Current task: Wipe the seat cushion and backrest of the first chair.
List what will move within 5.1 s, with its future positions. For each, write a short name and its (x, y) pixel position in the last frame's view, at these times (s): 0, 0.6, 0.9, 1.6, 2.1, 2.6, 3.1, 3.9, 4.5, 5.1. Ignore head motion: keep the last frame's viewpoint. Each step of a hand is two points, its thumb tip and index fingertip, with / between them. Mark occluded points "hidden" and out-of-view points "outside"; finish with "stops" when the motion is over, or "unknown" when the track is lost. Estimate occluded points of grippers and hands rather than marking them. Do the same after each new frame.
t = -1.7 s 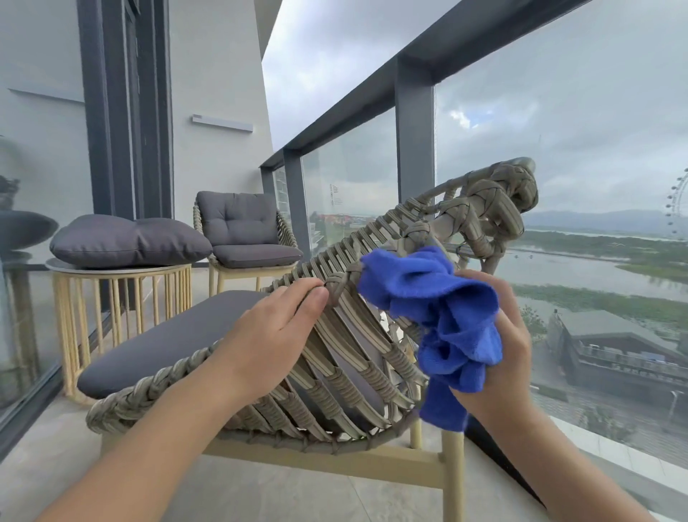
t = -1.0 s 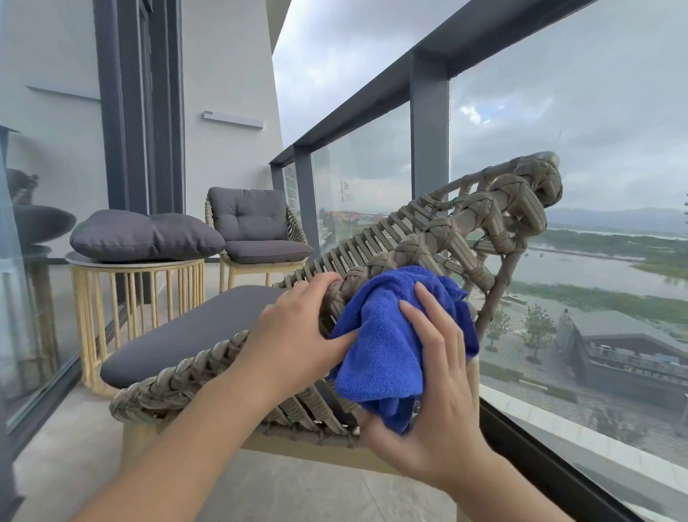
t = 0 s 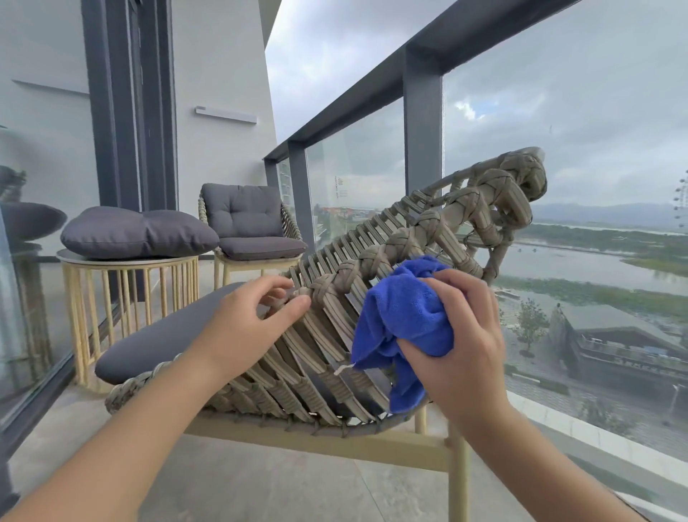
blue cleaning cloth: (403, 321) (429, 302) (414, 309) (320, 423) (330, 332) (434, 258) (381, 333) (444, 320) (422, 355) (382, 429)
left hand: (306, 296)/(299, 285) (279, 334)/(258, 343) (278, 334)/(261, 341) (281, 337)/(254, 346) (274, 336)/(247, 349) (278, 337)/(257, 343) (279, 337)/(255, 347) (279, 337)/(257, 341) (282, 338)/(254, 339) (309, 345)/(282, 349)
right hand: (405, 327)/(420, 286) (406, 316)/(441, 276) (400, 330)/(419, 291) (314, 442)/(296, 423) (333, 330)/(337, 308) (429, 272)/(443, 241) (370, 354)/(380, 324) (444, 330)/(462, 298) (407, 388)/(431, 354) (344, 449)/(375, 412)

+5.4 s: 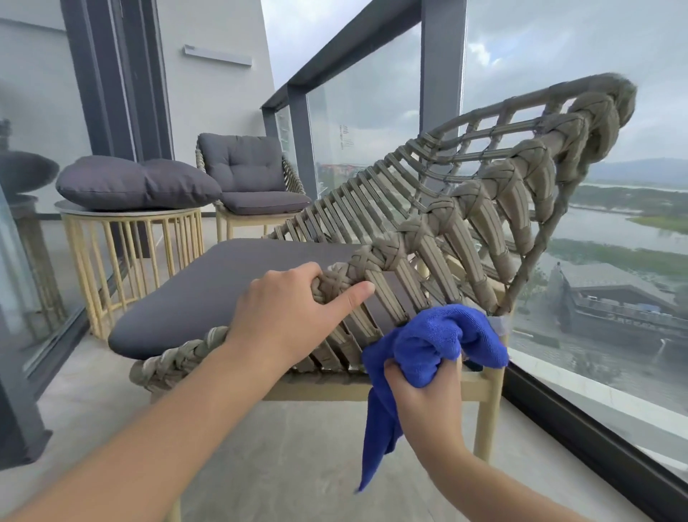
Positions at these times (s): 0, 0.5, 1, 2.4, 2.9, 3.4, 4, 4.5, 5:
blue cleaning cloth: (425, 353) (448, 334) (446, 316) (435, 278) (454, 330) (414, 348) (399, 327) (399, 321) (384, 368)
woven chair with gray seat cushion: (360, 282) (365, 277) (366, 270) (354, 265) stops
left hand: (371, 283)/(322, 300) (412, 279)/(354, 296) (367, 282)/(347, 292) (357, 290)/(345, 286) (358, 288)/(344, 286) (357, 290)/(344, 284) (356, 290)/(340, 290) (355, 292)/(338, 297) (325, 307)/(303, 328)
right hand: (391, 362)/(416, 338) (414, 350)/(427, 333) (429, 323)/(444, 314) (432, 251)/(446, 240) (458, 312)/(469, 304) (401, 325)/(430, 318) (393, 294)/(411, 289) (400, 297)/(418, 280) (382, 348)/(402, 339)

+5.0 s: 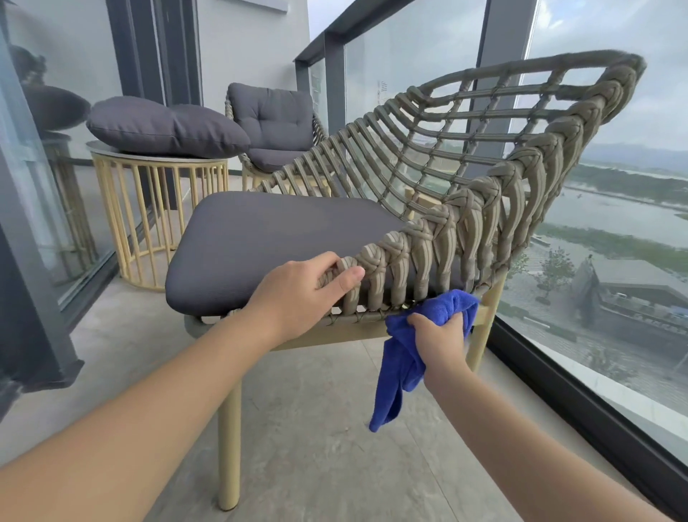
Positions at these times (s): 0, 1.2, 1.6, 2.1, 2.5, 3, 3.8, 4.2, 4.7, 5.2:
blue cleaning cloth: (411, 339) (385, 306) (386, 340) (353, 354) (350, 345) (356, 322) (335, 373) (292, 374) (277, 375) (268, 376)
left hand: (359, 266)/(332, 287) (357, 263)/(326, 289) (341, 264)/(329, 291) (330, 270)/(327, 281) (330, 272)/(326, 283) (333, 269)/(330, 289) (331, 263)/(321, 298) (324, 264)/(322, 285) stops
right hand: (412, 318)/(433, 312) (385, 260)/(404, 260) (394, 309)/(414, 298) (347, 317)/(386, 318) (355, 308)/(370, 310) (364, 281)/(376, 284) (337, 335)/(353, 333) (291, 338)/(299, 338) (279, 330)/(284, 330) (281, 330)/(280, 325)

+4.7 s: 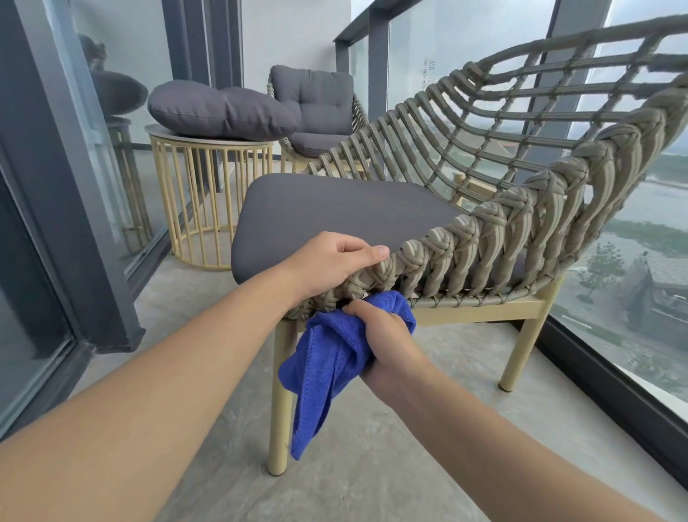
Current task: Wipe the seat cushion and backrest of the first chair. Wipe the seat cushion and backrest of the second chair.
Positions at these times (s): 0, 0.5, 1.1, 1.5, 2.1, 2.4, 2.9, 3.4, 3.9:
blue cleaning cloth: (335, 353) (335, 353) (380, 338) (381, 332) (446, 317) (505, 211) (474, 171) outside hidden
left hand: (390, 248)/(384, 266) (389, 246)/(382, 269) (398, 246)/(376, 270) (398, 246)/(377, 270) (398, 243)/(369, 271) (403, 224)/(367, 266) (386, 126)/(404, 164) outside unknown
right hand: (339, 310)/(340, 310) (348, 309)/(345, 304) (380, 304)/(379, 306) (384, 294)/(394, 292) (450, 273)/(466, 276) (496, 202)/(510, 179) (467, 147)/(485, 134) outside unknown

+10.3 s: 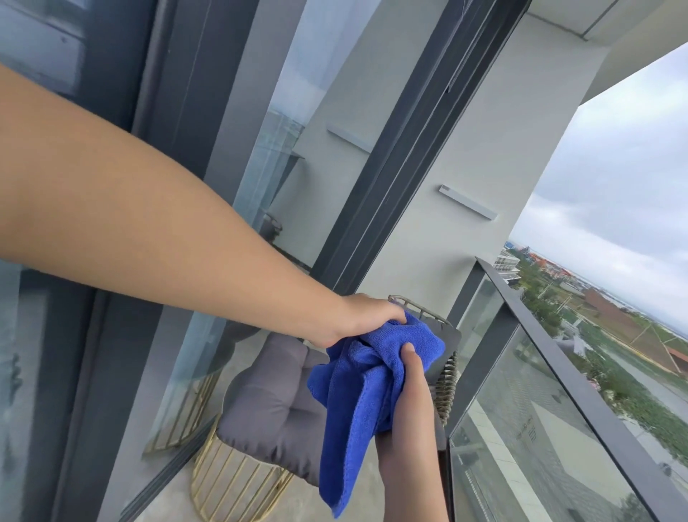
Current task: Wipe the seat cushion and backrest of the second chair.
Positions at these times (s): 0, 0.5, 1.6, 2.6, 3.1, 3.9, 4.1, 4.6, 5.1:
blue cleaning cloth: hidden (362, 373) (411, 422) (452, 403) (461, 410) (408, 423) (391, 418) (341, 387) (323, 383)

